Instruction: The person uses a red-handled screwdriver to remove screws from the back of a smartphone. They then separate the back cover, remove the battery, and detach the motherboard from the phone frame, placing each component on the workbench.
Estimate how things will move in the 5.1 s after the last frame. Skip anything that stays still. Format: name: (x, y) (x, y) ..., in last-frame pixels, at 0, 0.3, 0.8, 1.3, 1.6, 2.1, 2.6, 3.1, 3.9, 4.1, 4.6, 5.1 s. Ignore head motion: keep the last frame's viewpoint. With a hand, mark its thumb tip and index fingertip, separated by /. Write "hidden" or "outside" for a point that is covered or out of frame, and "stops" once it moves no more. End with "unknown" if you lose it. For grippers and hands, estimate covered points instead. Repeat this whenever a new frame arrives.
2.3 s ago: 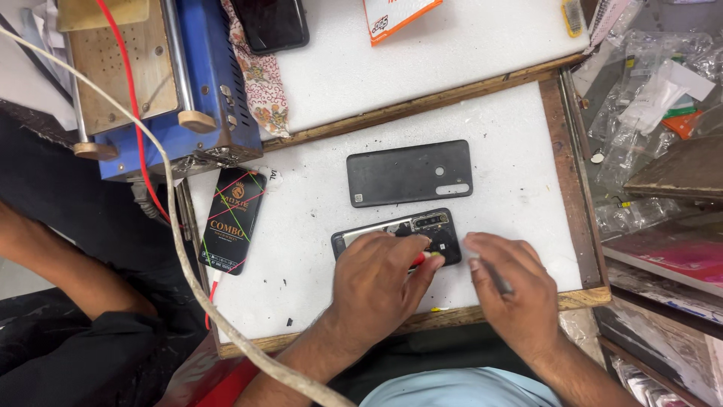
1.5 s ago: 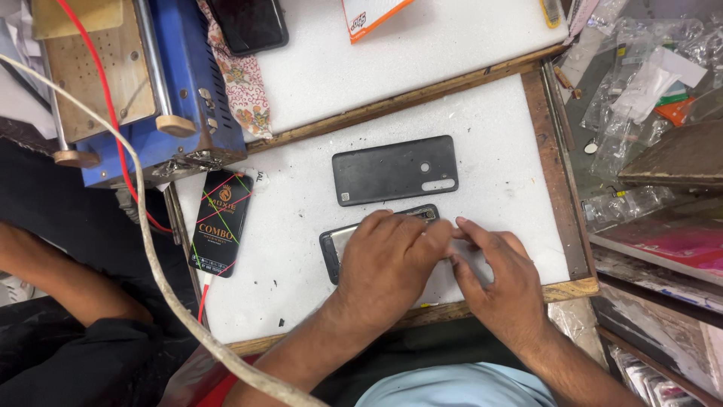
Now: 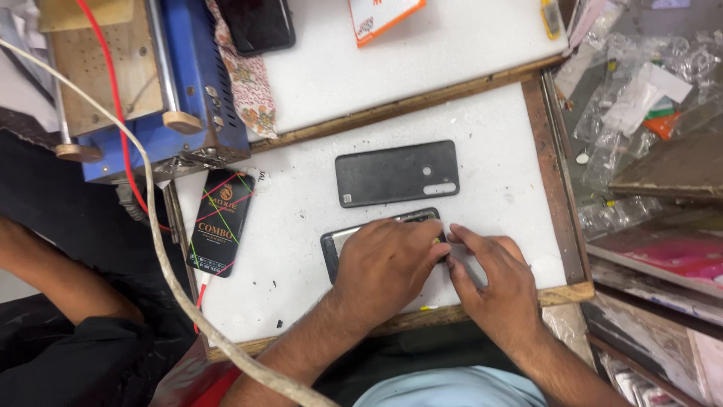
red-handled screwdriver: (436, 242) (416, 211) hidden hidden hidden hidden hidden (418, 249) (461, 275) (449, 266) hidden hidden
left hand: (450, 252)/(437, 225) (436, 218)/(416, 189) (451, 215)/(452, 191) (448, 214)/(455, 188) (454, 213)/(441, 185) (437, 221)/(451, 197) (440, 221)/(450, 189) (439, 260)/(411, 225) (472, 295)/(483, 277) (447, 280)/(470, 259) (463, 264)/(448, 250) (466, 265)/(446, 250)
right hand: (454, 263)/(456, 227) (448, 264)/(456, 226) (450, 265)/(459, 224) (456, 264)/(459, 222) (456, 264)/(459, 221) (456, 265)/(461, 223) (461, 260)/(462, 222) (458, 264)/(465, 257) (488, 262)/(491, 258) (493, 262)/(486, 260) (480, 257)/(482, 252) (480, 265)/(478, 260)

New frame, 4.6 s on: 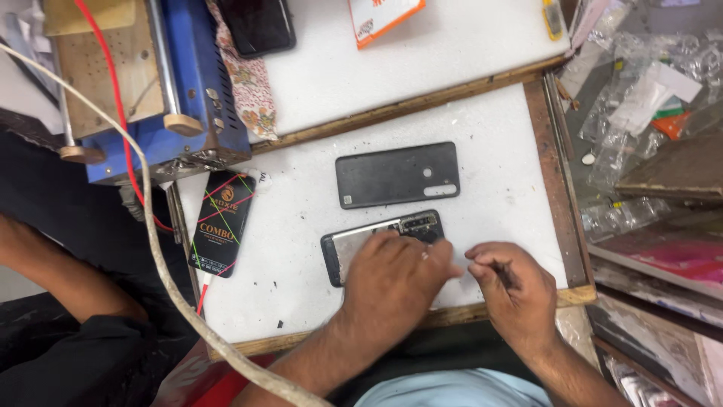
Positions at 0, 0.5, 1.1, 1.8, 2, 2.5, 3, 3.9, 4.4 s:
red-handled screwdriver: hidden hidden (403, 261) (308, 247) (262, 226) (261, 246) stops
smartphone with exposed back: (384, 246) (384, 246) (384, 246) (384, 246) (384, 246) (381, 251) (389, 202) (425, 219) (423, 212)
left hand: (459, 270)/(444, 256) (461, 270)/(441, 256) (440, 266)/(420, 242) (333, 236)/(310, 216) (290, 239)/(291, 205) (370, 292)/(370, 250) (359, 201)/(358, 189) (406, 236)/(407, 218) (417, 201)/(415, 193)
right hand: (475, 262)/(478, 256) (476, 270)/(474, 265) (465, 268)/(465, 258) (463, 266)/(460, 255) (457, 240)/(448, 227) (447, 195)/(421, 184) (447, 194)/(440, 172) (462, 188)/(454, 181) (447, 182)/(439, 172)

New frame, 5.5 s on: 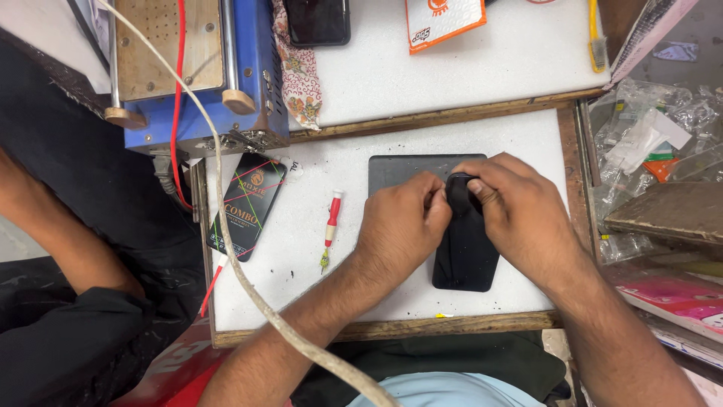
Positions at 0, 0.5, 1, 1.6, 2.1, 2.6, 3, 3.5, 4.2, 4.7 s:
smartphone with exposed back: (467, 233) (467, 232) (463, 233) (464, 234) (480, 239) (453, 219) (395, 220) (391, 221) (395, 223) (399, 221)
left hand: (443, 196)/(439, 195) (432, 192)/(437, 194) (437, 195)/(441, 200) (430, 196)/(428, 201) (417, 195)/(415, 197) (380, 205)/(369, 198) (370, 197)/(352, 162) (382, 209)/(351, 167) (399, 228)/(351, 167) (401, 223)/(355, 171)
right hand: (472, 182)/(461, 167) (475, 179)/(465, 166) (466, 181)/(457, 169) (466, 181)/(458, 169) (491, 186)/(480, 173) (529, 252)/(527, 234) (444, 269)/(430, 241) (445, 271)/(425, 230) (456, 273)/(435, 232) (462, 275)/(431, 226)

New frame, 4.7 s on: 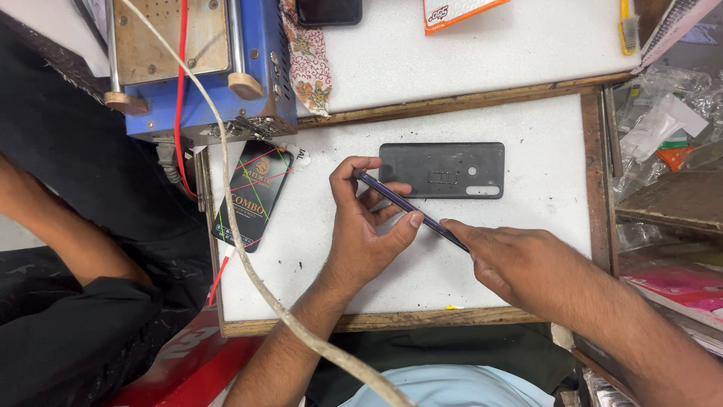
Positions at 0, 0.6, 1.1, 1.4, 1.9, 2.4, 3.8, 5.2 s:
smartphone with exposed back: (413, 213) (414, 210) (409, 211) (413, 217) (422, 217) (444, 233) (417, 231) (429, 214)
left hand: (416, 215)/(369, 161) (415, 209)/(367, 161) (444, 241)/(393, 176) (438, 245)/(397, 176) (455, 242)/(414, 177) (463, 248)/(455, 214) (398, 224)/(366, 186) (459, 238)/(373, 166)
right hand: (477, 268)/(446, 217) (475, 258)/(455, 212) (462, 256)/(443, 213) (459, 257)/(445, 218) (454, 238)/(451, 213) (475, 250)/(467, 228) (485, 265)/(469, 238) (465, 235)/(459, 204)

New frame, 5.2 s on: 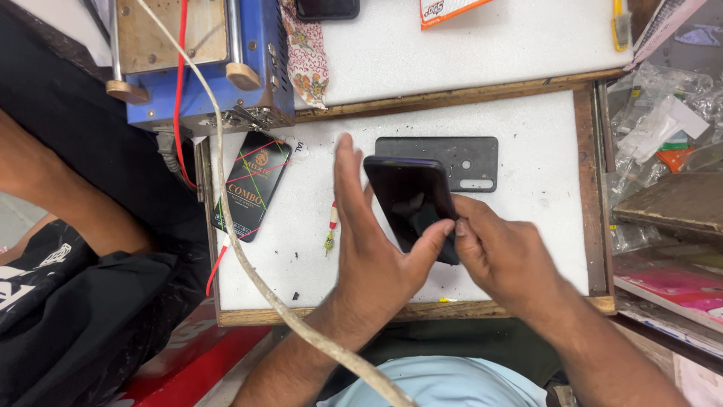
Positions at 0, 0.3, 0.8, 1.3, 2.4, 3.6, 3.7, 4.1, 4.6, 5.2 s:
smartphone with exposed back: (415, 208) (414, 213) (425, 219) (434, 222) (425, 216) (457, 232) (456, 231) (456, 228) (453, 221) (456, 216)
left hand: (444, 232)/(355, 158) (439, 251)/(371, 164) (431, 255)/(380, 177) (430, 254)/(392, 183) (446, 227)/(477, 203) (462, 280)/(457, 218) (460, 276)/(457, 217) (454, 269)/(455, 216) (450, 257)/(453, 209) (445, 246)/(454, 207)
right hand: (453, 230)/(446, 199) (449, 237)/(443, 205) (455, 232)/(447, 211) (471, 228)/(458, 209) (494, 223)/(480, 192) (509, 241)/(509, 206) (507, 240)/(509, 203) (473, 248)/(500, 200) (475, 239)/(499, 191) (470, 237)/(499, 190)

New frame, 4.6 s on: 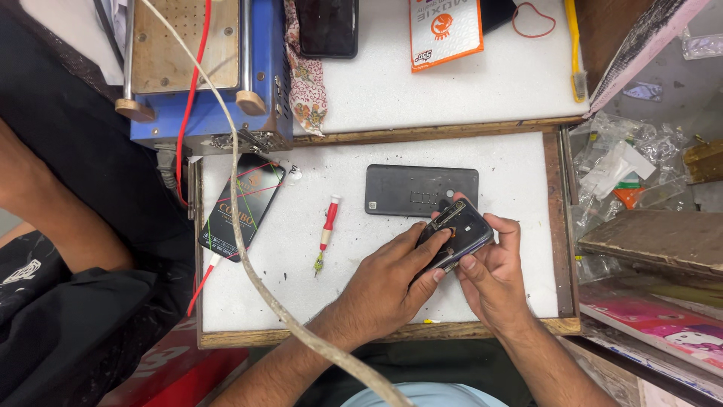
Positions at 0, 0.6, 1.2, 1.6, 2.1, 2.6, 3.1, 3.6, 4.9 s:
red-handled screwdriver: (325, 234) (325, 234) (325, 234) (327, 218) (429, 225) (425, 225) hidden hidden (444, 275)
smartphone with exposed back: (445, 242) (448, 238) (478, 251) (468, 266) (452, 274) (451, 277) (452, 276) (449, 277) (457, 260)
left hand: (443, 275)/(445, 231) (437, 265)/(446, 229) (462, 289)/(446, 239) (334, 235)/(322, 190) (441, 231)/(419, 202) (458, 233)/(451, 208) (459, 231)/(451, 205) (446, 233)/(456, 207) (463, 305)/(431, 241)
right hand: (465, 259)/(485, 216) (460, 257)/(485, 216) (524, 226)/(508, 189) (509, 231)/(494, 197) (487, 240)/(470, 210) (483, 239)/(465, 209) (484, 239)/(466, 211) (482, 240)/(464, 212) (491, 238)/(475, 199)

